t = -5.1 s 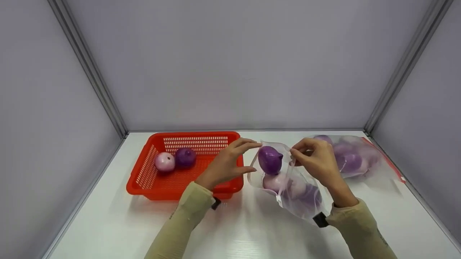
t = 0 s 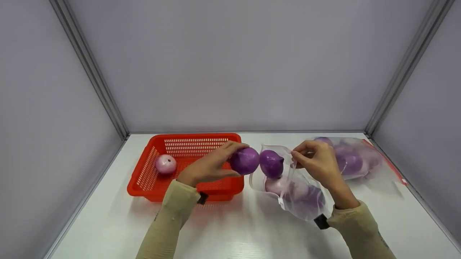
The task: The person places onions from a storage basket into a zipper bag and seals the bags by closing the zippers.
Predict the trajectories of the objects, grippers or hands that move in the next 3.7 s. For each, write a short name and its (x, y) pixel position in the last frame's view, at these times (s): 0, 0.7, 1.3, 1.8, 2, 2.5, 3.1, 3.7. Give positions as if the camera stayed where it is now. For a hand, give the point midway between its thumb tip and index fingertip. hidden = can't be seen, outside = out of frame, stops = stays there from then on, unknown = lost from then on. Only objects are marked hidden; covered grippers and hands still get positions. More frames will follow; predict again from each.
dark purple onion: (245, 160) (253, 165) (260, 168) (264, 169) (266, 170) (267, 171) (270, 171) (281, 163)
left hand: (245, 161) (255, 165) (261, 168) (264, 168) (264, 170) (267, 171) (269, 171) (269, 166)

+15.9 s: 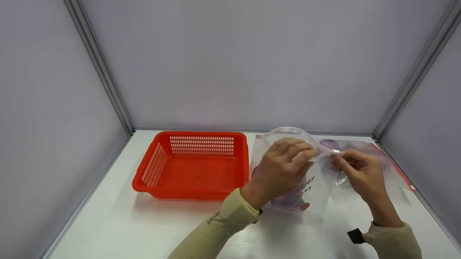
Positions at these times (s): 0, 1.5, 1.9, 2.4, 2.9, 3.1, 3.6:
left hand: (311, 153) (330, 152) (322, 152) (313, 151) (307, 150) (304, 149) (298, 149)
right hand: (332, 158) (334, 161) (335, 160) (338, 161) stops

